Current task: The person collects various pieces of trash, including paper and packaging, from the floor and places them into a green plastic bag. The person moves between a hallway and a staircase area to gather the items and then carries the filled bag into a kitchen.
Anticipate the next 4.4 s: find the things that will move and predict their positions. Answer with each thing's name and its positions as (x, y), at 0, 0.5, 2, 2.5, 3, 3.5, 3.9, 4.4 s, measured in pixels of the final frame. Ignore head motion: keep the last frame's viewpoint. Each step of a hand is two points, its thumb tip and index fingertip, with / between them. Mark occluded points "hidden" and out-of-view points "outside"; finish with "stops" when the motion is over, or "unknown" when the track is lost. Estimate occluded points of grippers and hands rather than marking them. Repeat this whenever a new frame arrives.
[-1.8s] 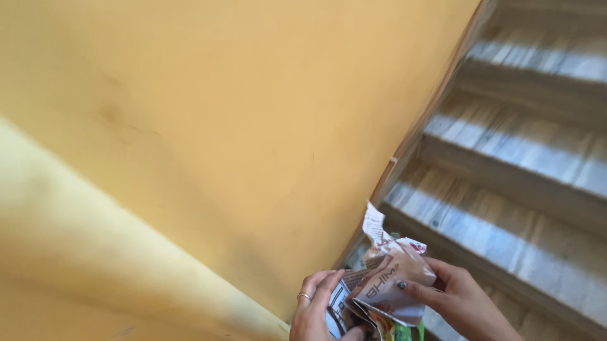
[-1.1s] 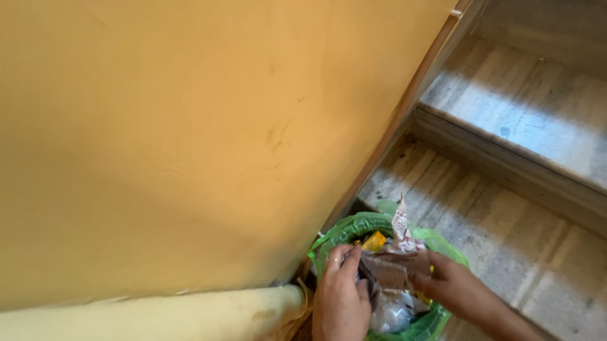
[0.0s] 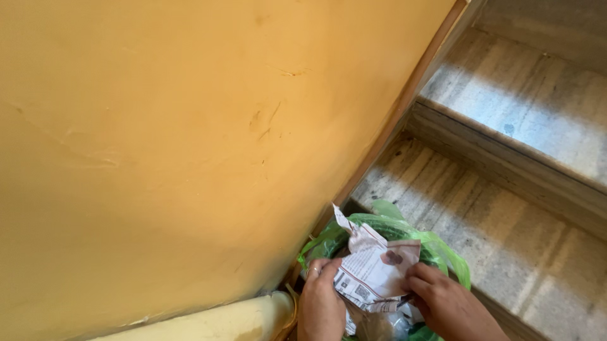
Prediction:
folded newspaper bundle: (375, 273) (386, 272) (366, 276) (365, 274) (377, 276) (435, 332) (435, 332) hidden
left hand: (328, 286)/(337, 259) (326, 282)/(339, 260) (362, 322)/(348, 268) (364, 313)/(349, 265) (364, 293)/(341, 264) (459, 283)/(420, 231) outside/(579, 175) unknown
right hand: (411, 301)/(403, 287) (431, 293)/(423, 276) (385, 317)/(374, 254) (386, 314)/(371, 253) (398, 313)/(388, 265) (465, 281)/(446, 234) unknown

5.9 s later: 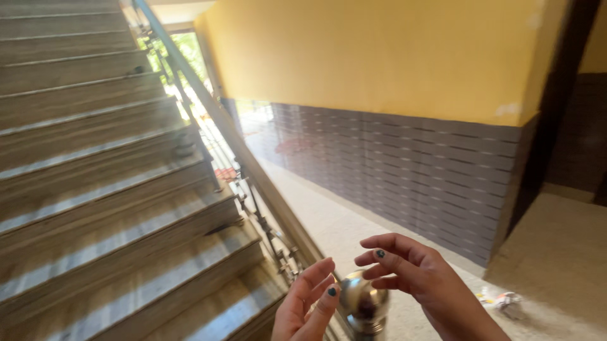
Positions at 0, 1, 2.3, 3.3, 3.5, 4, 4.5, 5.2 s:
crumpled newspaper wad with plastic wrapper: (501, 301) (501, 301) (501, 301) (501, 301) (501, 301) (501, 301) (505, 308) (518, 297)
left hand: (331, 287)/(326, 260) (511, 186)/(510, 177) (600, 145)/(598, 144) (531, 228)/(537, 217) (523, 245)/(529, 233) (501, 280)/(501, 275) (496, 300)/(498, 289) (508, 290)/(507, 290)
right hand: (384, 253)/(366, 247) (584, 166)/(565, 169) outside (548, 218)/(542, 217) (539, 234)/(533, 233) (524, 274)/(517, 272) (527, 303)/(511, 292) (529, 289)/(534, 285)

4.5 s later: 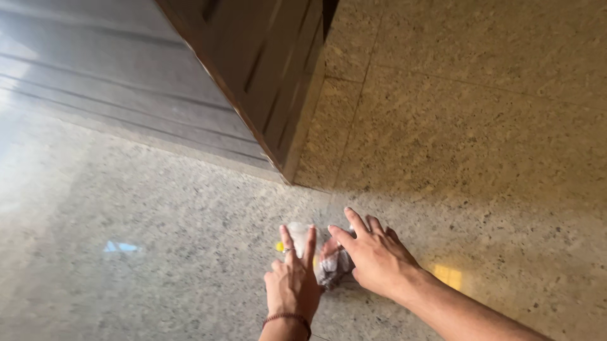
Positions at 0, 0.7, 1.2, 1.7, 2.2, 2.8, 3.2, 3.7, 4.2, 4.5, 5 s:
crumpled newspaper wad with plastic wrapper: (327, 262) (349, 242) (355, 203) (313, 259) (270, 301) (329, 230) outside hidden hidden hidden hidden
small brown scrap: hidden hidden (358, 280) (341, 282) (331, 283) (392, 214) hidden hidden hidden hidden hidden
left hand: (301, 278)/(306, 228) (322, 255)/(322, 241) (373, 205)/(337, 185) (305, 271)/(284, 265) (260, 316)/(236, 306) (329, 260)/(284, 244) unknown
right hand: (371, 259)/(335, 226) (376, 256)/(387, 212) (385, 218)/(393, 165) (349, 233)/(347, 222) (348, 284)/(337, 253) (400, 234)/(400, 214) unknown

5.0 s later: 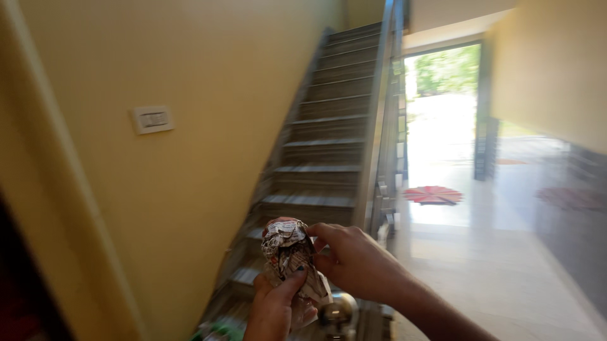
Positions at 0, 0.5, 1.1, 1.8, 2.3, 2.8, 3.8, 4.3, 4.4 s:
crumpled newspaper wad with plastic wrapper: (289, 260) (161, 238) (83, 241) (135, 250) (179, 297) outside outside outside outside
left hand: (303, 267)/(296, 265) (178, 257)/(165, 258) (115, 269)/(92, 263) (150, 276)/(144, 273) (188, 321)/(181, 319) outside outside outside outside
right hand: (316, 258)/(306, 231) (185, 233)/(185, 226) (95, 238)/(107, 230) (150, 253)/(147, 243) (187, 292)/(182, 286) outside/(203, 336) outside outside outside

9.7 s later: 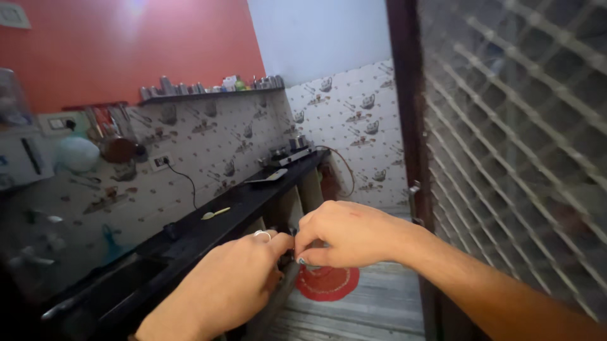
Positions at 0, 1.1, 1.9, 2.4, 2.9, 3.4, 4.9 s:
green plastic bag with red packaging inside: hidden hidden hidden hidden (322, 183) (322, 183) (351, 145)
left hand: (272, 274)/(287, 253) (269, 173)/(270, 169) (300, 138)/(301, 127) (313, 132)/(316, 125) (323, 145)/(325, 142) (318, 174)/(318, 172) (349, 147)/(348, 145)
right hand: (308, 262)/(305, 258) (278, 169)/(277, 170) (311, 132)/(302, 130) (321, 129)/(317, 128) (330, 142)/(327, 142) (328, 168)/(327, 169) (355, 130)/(354, 131)

